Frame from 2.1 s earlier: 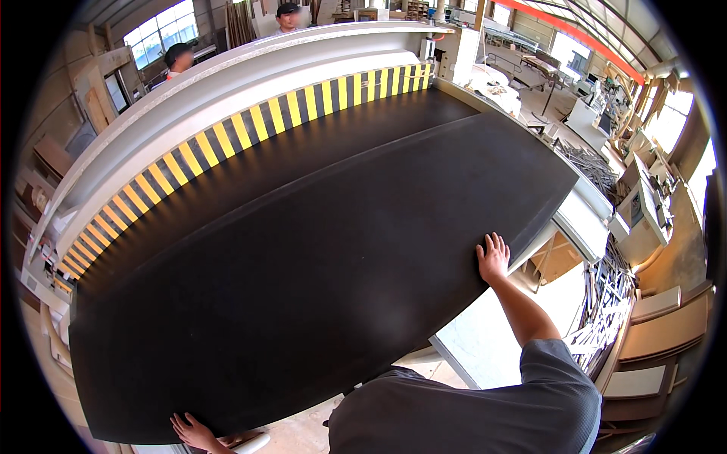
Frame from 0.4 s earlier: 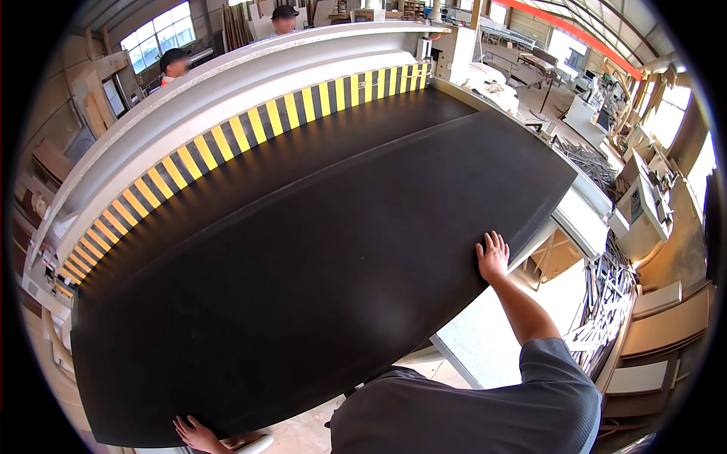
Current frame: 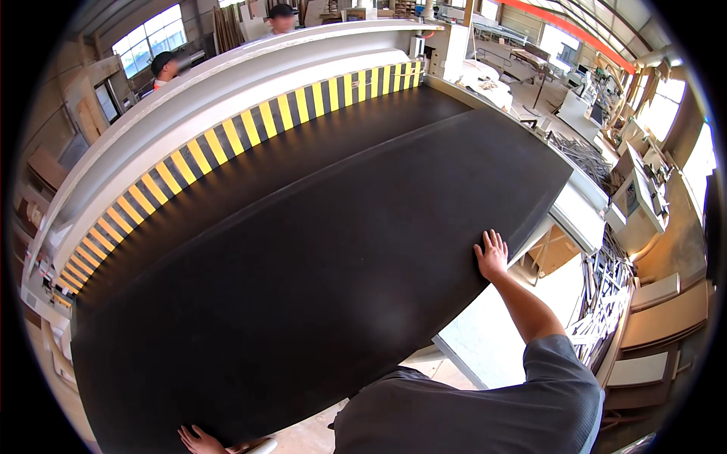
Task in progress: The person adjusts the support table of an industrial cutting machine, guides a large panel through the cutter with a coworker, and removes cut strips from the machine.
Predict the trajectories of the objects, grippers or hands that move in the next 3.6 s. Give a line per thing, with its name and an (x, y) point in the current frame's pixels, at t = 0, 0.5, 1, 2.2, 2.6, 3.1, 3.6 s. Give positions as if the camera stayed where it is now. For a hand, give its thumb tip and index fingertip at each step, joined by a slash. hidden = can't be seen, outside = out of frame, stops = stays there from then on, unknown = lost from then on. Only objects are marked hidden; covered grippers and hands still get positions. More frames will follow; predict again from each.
large black panel: (321, 280) (310, 267) (285, 231) (283, 212) (279, 188) (282, 211) hidden
left hand: (190, 421)/(182, 423) (181, 404)/(176, 406) (159, 358)/(153, 360) (151, 328)/(144, 331) (150, 323)/(143, 326) (149, 319)/(143, 322) unknown

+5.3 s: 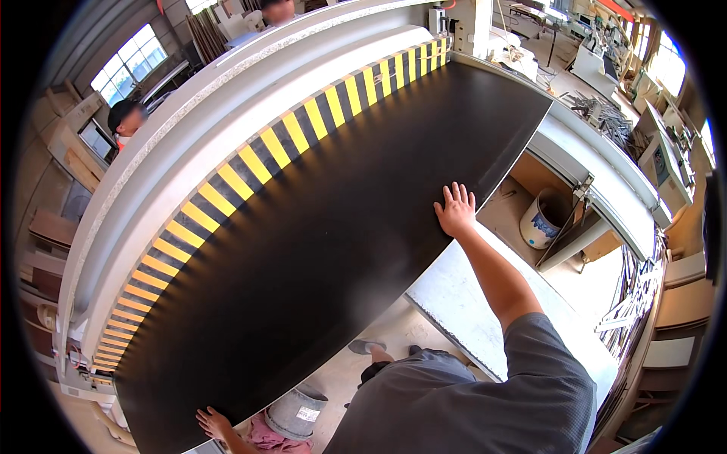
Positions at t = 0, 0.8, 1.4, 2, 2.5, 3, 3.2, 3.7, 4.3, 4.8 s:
large black panel: hidden (321, 250) (308, 231) (313, 226) (295, 212) (286, 196) (274, 192) hidden hidden hidden

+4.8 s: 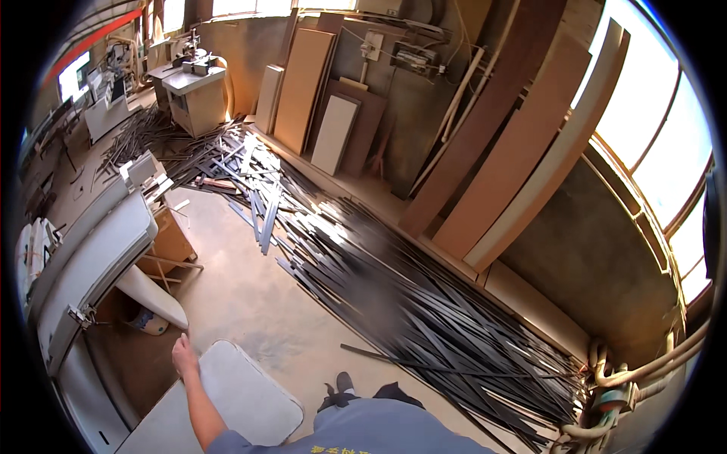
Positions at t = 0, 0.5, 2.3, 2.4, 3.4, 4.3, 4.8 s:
left hand: (185, 337)/(188, 345) (181, 356)/(185, 362) unknown
right hand: (442, 432)/(441, 434) (418, 325)/(421, 330) (75, 297)/(69, 295) (69, 306)/(64, 305) (69, 335)/(63, 322) (62, 345)/(56, 336) (62, 346)/(56, 337)

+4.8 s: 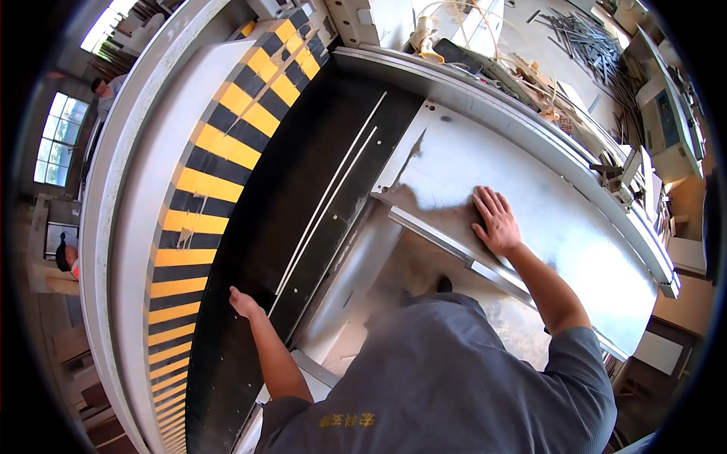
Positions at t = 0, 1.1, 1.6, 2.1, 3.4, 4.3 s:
large black panel: (290, 182) (278, 146) (274, 146) (273, 146) (280, 143) (269, 153)
left hand: (231, 285)/(235, 290) (235, 229)/(232, 229) (237, 230)/(235, 232) (233, 226)/(232, 230) (242, 217)/(237, 233) (279, 268)/(279, 275)
right hand: (476, 224)/(478, 195) (478, 224)/(479, 194) (479, 223)/(480, 194) (478, 223)/(478, 193) (479, 225)/(479, 194) (486, 204)/(494, 177)

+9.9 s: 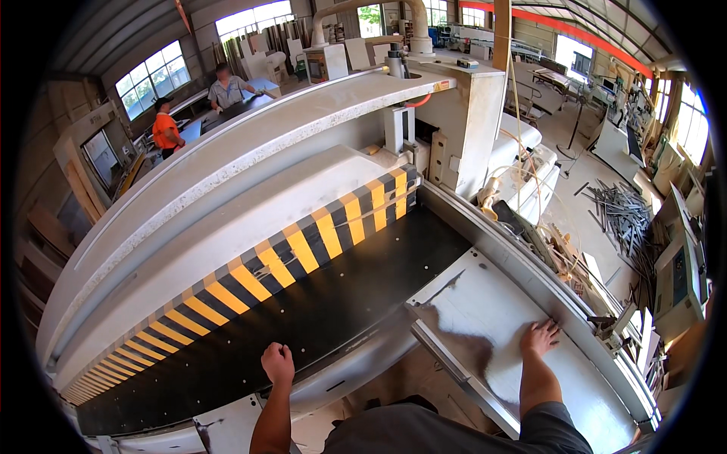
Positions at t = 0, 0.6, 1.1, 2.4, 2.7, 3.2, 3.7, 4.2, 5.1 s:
bunch of thin black cut strips: hidden hidden hidden (355, 256) (382, 268) (427, 344) (485, 397) (490, 407) (543, 364)
left hand: (286, 346)/(283, 351) (288, 347)/(284, 347) (317, 324)/(313, 315) (354, 268)/(337, 255) (349, 319)/(336, 298) (369, 419)/(359, 400) (430, 427)/(429, 420) (425, 429)/(414, 420) (296, 408)/(296, 400)

